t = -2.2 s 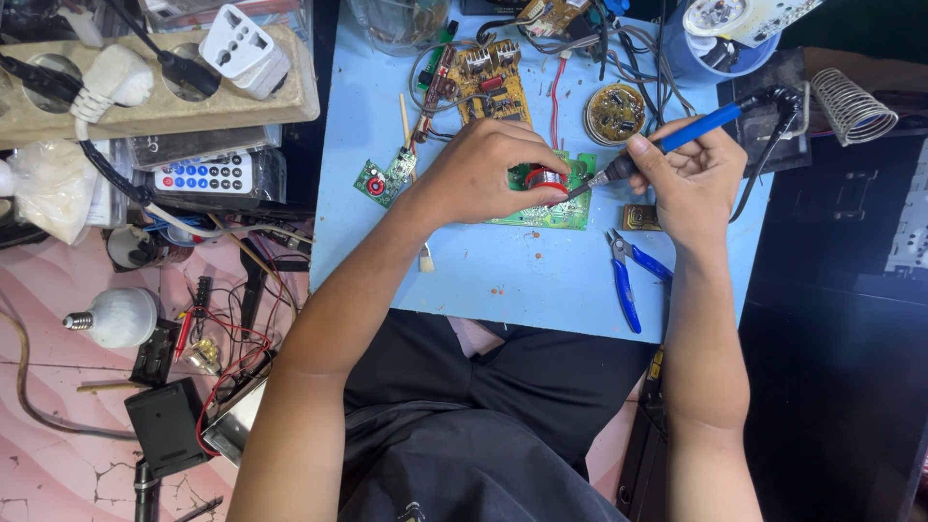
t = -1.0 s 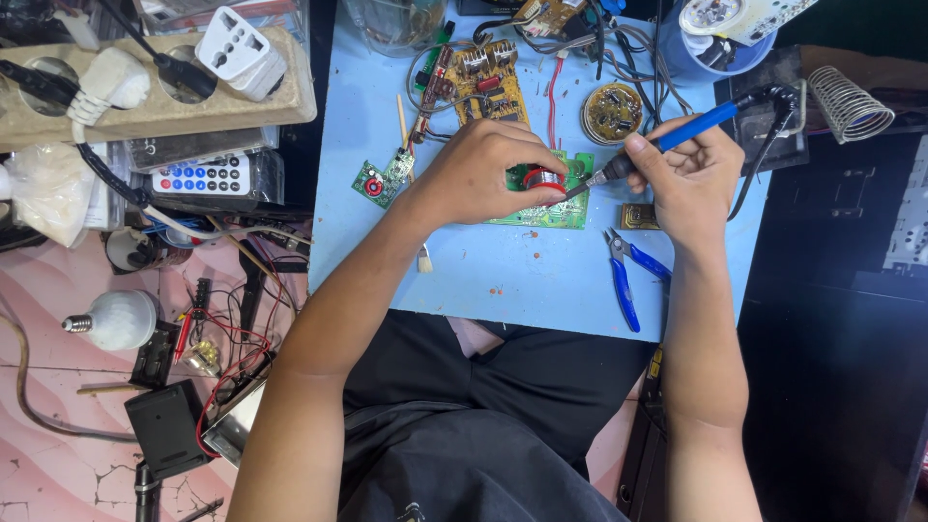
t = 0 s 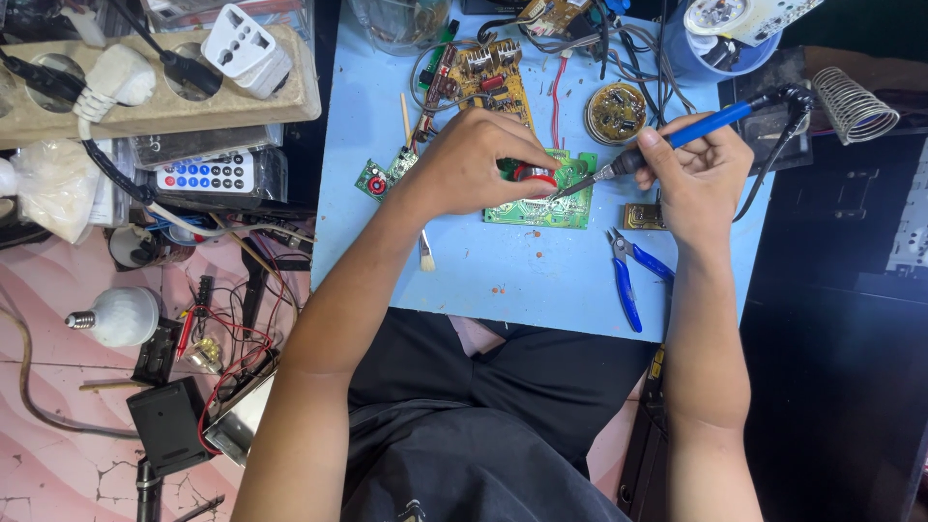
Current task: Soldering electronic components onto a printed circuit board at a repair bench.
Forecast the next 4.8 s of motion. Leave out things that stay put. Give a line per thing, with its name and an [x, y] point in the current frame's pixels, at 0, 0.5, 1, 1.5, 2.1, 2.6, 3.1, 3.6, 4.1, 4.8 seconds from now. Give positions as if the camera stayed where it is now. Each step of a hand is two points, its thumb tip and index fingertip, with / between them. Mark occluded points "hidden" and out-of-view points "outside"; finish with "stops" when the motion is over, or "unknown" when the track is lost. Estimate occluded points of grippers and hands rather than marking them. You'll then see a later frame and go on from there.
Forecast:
left hand: [555, 187]/[551, 173] [555, 209]/[561, 187] stops

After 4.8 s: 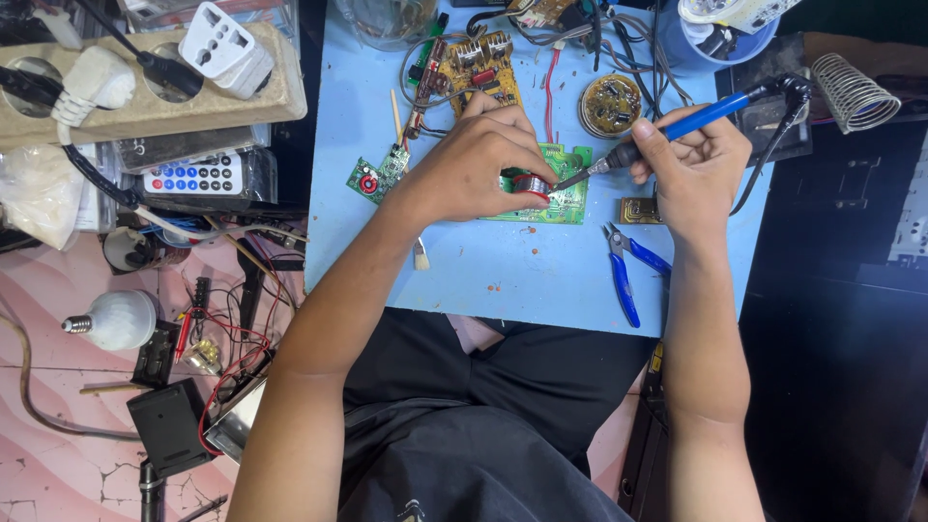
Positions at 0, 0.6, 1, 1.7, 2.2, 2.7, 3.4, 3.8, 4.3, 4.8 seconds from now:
red spool of solder wire: [531, 186] [531, 185] [533, 179] [535, 169] [536, 169] [536, 169] [535, 169] [537, 170] [535, 167] [534, 151]
left hand: [549, 210]/[553, 188] [550, 211]/[554, 190] [549, 208]/[558, 178] [555, 193]/[554, 168] [553, 194]/[553, 168] [554, 192]/[554, 169] [554, 194]/[553, 170] [555, 195]/[555, 171] [556, 190]/[553, 163] [556, 170]/[554, 143]

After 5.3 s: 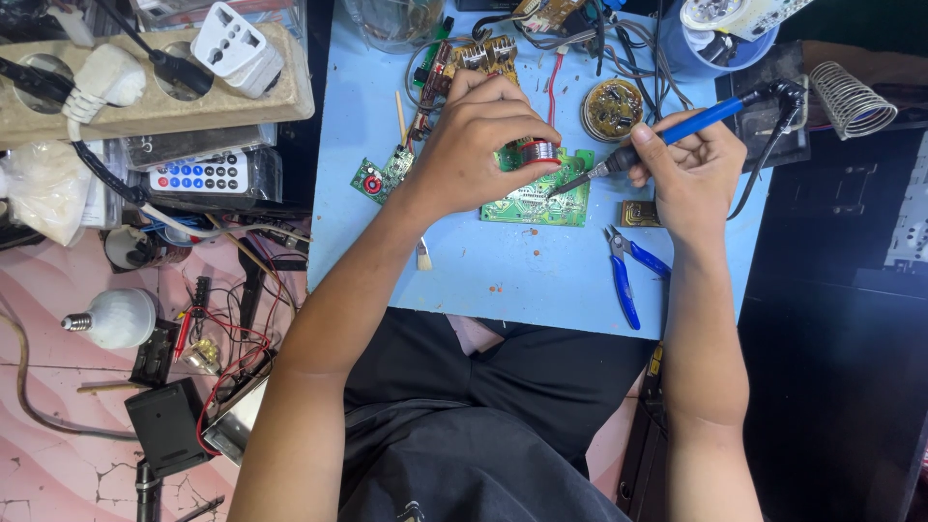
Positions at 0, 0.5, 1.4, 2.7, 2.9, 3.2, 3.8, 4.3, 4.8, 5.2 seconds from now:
blue-handled soldering iron: [670, 135] [667, 137] [672, 135] [669, 139] [670, 139] [673, 138] [672, 139] [683, 140] [726, 142] [700, 141]
red spool of solder wire: [538, 152] [539, 153] [539, 154] [538, 156] [538, 156] [538, 156] [538, 156] [538, 151] [522, 93] [505, 70]
left hand: [560, 171]/[557, 146] [561, 173]/[557, 147] [561, 172]/[557, 146] [561, 175]/[557, 149] [562, 175]/[556, 148] [562, 175]/[556, 149] [562, 174]/[558, 148] [561, 171]/[557, 144] [523, 106]/[534, 74] [507, 87]/[510, 47]
right hand: [637, 126]/[647, 135] [635, 127]/[648, 135] [640, 125]/[648, 136] [637, 131]/[646, 134] [638, 131]/[644, 136] [641, 131]/[649, 137] [641, 132]/[648, 137] [654, 129]/[663, 133] [711, 128]/[727, 124] [675, 142]/[701, 124]

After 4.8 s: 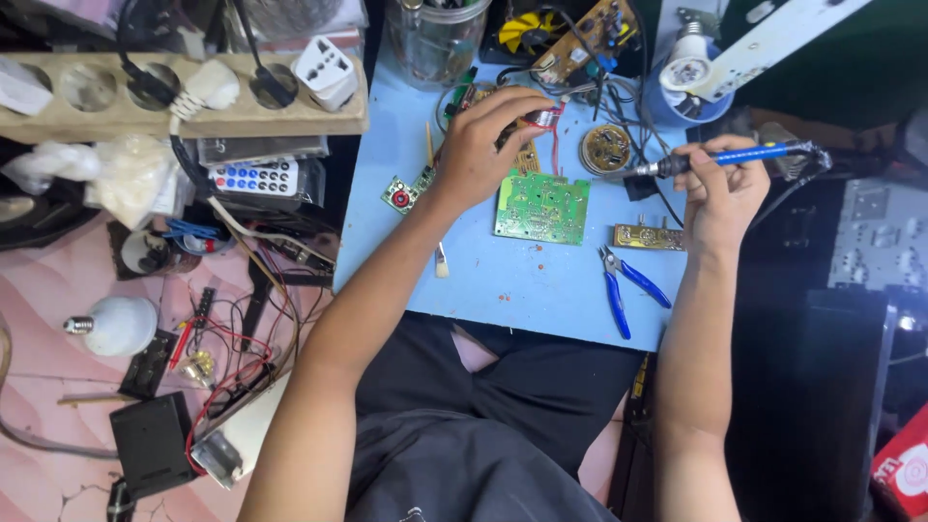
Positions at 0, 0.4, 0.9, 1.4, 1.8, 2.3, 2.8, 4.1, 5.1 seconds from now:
blue-handled soldering iron: [706, 161] [685, 157] [640, 145] [659, 142] [663, 141] [648, 147] [653, 148] [872, 246] [845, 177]
red spool of solder wire: [541, 117] [529, 98] [541, 112] [557, 135] [560, 164] [555, 188] [568, 186] [554, 123] [540, 121]
left hand: [541, 128]/[551, 102] [529, 112]/[535, 80] [533, 117]/[552, 107] [566, 143]/[568, 116] [567, 168]/[572, 148] [567, 204]/[573, 186] [569, 195]/[583, 172] [550, 123]/[557, 101] [542, 123]/[547, 101]
right hand: [693, 150]/[706, 147] [665, 157]/[685, 144] [627, 147]/[630, 137] [644, 142]/[644, 130] [647, 138]/[651, 134] [627, 160]/[638, 141] [630, 155]/[642, 144] [893, 238]/[893, 240] [850, 162]/[857, 165]

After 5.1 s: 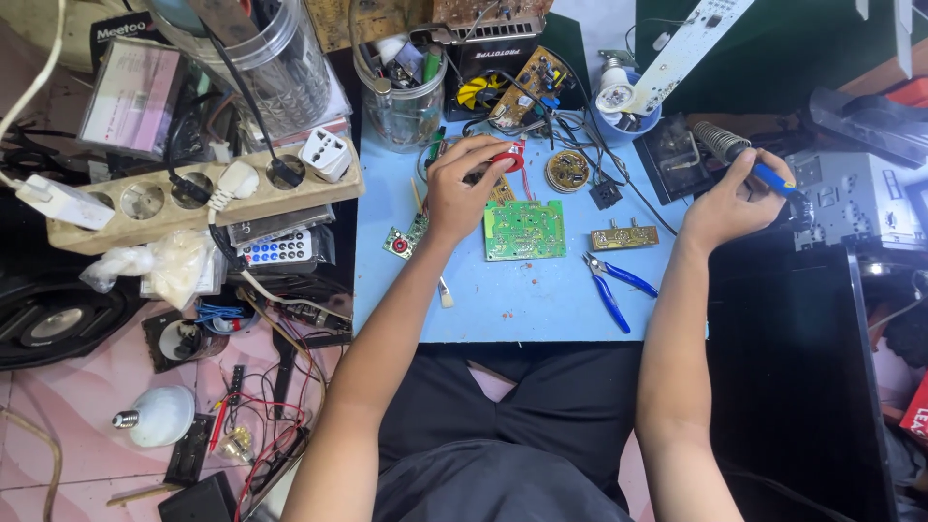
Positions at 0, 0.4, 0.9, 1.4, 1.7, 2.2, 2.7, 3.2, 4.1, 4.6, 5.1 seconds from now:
red spool of solder wire: [506, 160] [507, 160] [509, 163] [531, 175] [532, 174] [511, 170] [484, 154] [468, 147] [492, 182] [537, 243] [499, 169]
left hand: [508, 160]/[509, 143] [506, 161]/[508, 141] [508, 162]/[511, 144] [529, 173]/[540, 163] [532, 173]/[539, 159] [512, 170]/[523, 154] [479, 149]/[491, 137] [464, 149]/[451, 131] [498, 174]/[518, 160] [537, 245]/[550, 171] [489, 165]/[505, 145]
right hand: [755, 155]/[760, 156] [749, 155]/[768, 157] [710, 175]/[746, 176] [554, 176]/[558, 164] [547, 175]/[547, 164] [595, 149]/[587, 141] [657, 131]/[646, 125] [627, 141]/[615, 136] [564, 181]/[556, 183] [614, 145]/[602, 140] [610, 161]/[598, 161]

